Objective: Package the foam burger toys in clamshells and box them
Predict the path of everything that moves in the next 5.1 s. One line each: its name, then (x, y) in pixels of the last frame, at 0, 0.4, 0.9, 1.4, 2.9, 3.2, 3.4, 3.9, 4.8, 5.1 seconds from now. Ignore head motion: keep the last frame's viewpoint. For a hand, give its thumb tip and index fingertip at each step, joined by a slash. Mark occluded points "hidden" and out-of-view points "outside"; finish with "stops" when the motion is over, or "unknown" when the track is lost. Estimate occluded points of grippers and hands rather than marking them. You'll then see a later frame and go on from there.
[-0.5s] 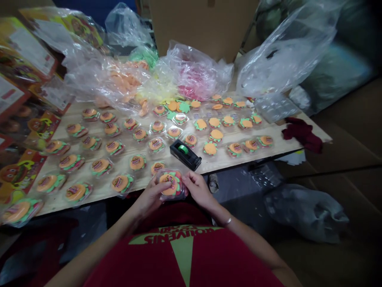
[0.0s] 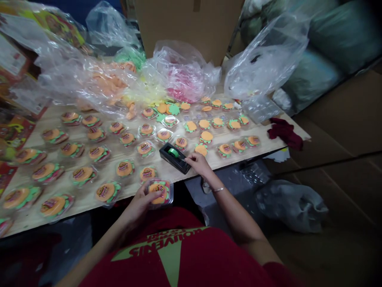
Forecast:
foam burger in clear clamshell: (159, 192) (165, 185) (171, 186) (189, 173) hidden hidden (270, 140) stops
foam burger in clear clamshell: (244, 120) (244, 120) (244, 120) (244, 120) (244, 120) (252, 116) (217, 144) (173, 208) (167, 211) (168, 214)
left hand: (164, 192)/(161, 182) (168, 182)/(165, 175) (175, 184)/(173, 175) (200, 176)/(191, 164) unknown
right hand: (185, 159)/(189, 162) (191, 165)/(194, 169) (183, 183)/(186, 185) (206, 172)/(204, 168) unknown

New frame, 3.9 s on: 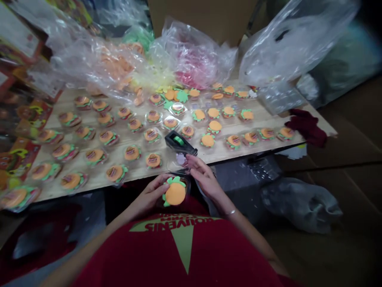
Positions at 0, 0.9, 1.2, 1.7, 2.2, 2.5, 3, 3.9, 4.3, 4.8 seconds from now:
foam burger in clear clamshell: (175, 193) (170, 195) (171, 198) (170, 197) (164, 195) (169, 188) (167, 202) (164, 185) (167, 184) (166, 174)
left hand: (171, 183)/(174, 178) (156, 188)/(165, 182) (161, 187)/(167, 185) (160, 187)/(166, 184) (167, 183)/(164, 187) (161, 178)/(164, 177) (165, 187)/(161, 194) (154, 173)/(158, 176) (156, 174)/(161, 177) (160, 170)/(158, 162)
right hand: (190, 173)/(186, 162) (178, 188)/(172, 184) (174, 186)/(174, 187) (174, 185)/(174, 187) (170, 183)/(168, 183) (179, 183)/(177, 184) (177, 192)/(176, 194) (174, 184)/(174, 185) (180, 184)/(175, 182) (191, 150)/(191, 150)

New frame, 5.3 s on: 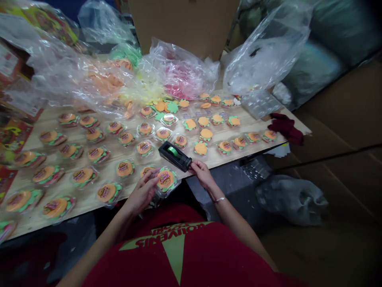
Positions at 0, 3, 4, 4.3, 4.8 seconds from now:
foam burger in clear clamshell: (166, 180) hidden (249, 124) stops
foam burger in clear clamshell: (234, 122) (238, 113) (162, 180) (165, 186) (159, 193)
left hand: (160, 177)/(160, 170) (179, 144)/(181, 142) (156, 172)/(159, 173) (165, 185)/(161, 175) (154, 185)/(162, 182)
right hand: (191, 163)/(192, 167) (238, 100)/(238, 104) (168, 187)/(173, 183) (173, 170)/(174, 160) (165, 216)/(159, 186)

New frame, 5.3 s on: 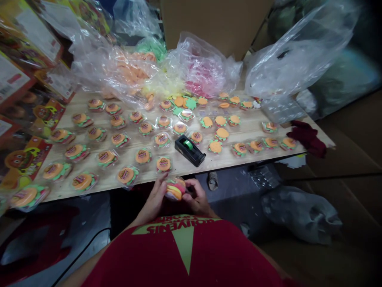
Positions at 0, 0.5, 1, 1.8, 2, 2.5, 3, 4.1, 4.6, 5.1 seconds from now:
foam burger in clear clamshell: (175, 190) (175, 202) (174, 203) (181, 203) (182, 209) (184, 208) (185, 205) (185, 208) (178, 200) (175, 214)
right hand: (186, 196)/(184, 184) (186, 195)/(184, 195) (182, 191)/(184, 194) (193, 192)/(191, 195) (194, 197)/(191, 199) (196, 198)/(194, 199) (195, 199)/(194, 198) (191, 193)/(193, 199) (184, 189)/(184, 193) (182, 200)/(183, 204)

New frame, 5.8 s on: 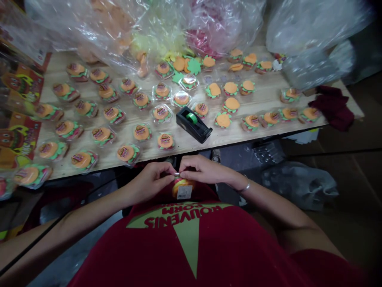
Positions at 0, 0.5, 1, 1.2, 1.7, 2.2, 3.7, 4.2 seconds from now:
foam burger in clear clamshell: (183, 188) (182, 183) (187, 179) (182, 176) (178, 179) (178, 179) (183, 171) (182, 178)
left hand: (178, 177)/(178, 181) (177, 171)/(178, 174) (188, 164)/(184, 169) (180, 161)/(176, 168) (179, 160)/(178, 165) (184, 162)/(182, 168) (188, 155)/(185, 161) (188, 161)/(184, 166)
right hand: (183, 176)/(184, 180) (181, 171)/(184, 173) (179, 166)/(183, 173) (195, 163)/(191, 167) (191, 178)/(189, 173) (191, 175)/(189, 173) (210, 135)/(211, 138) (191, 167)/(195, 170)

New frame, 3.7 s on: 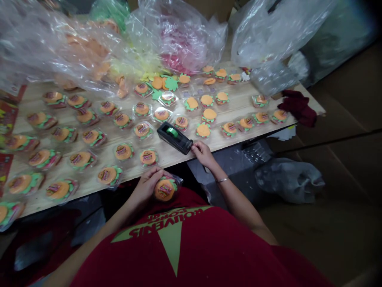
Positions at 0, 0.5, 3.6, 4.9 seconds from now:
foam burger in clear clamshell: (166, 188) (166, 195) (239, 106) (239, 106)
foam burger in clear clamshell: (235, 78) (235, 78) (236, 82) (143, 205)
right hand: (192, 147)/(193, 150) (172, 183)/(176, 185) (233, 93)/(231, 71) (148, 211)/(151, 169)

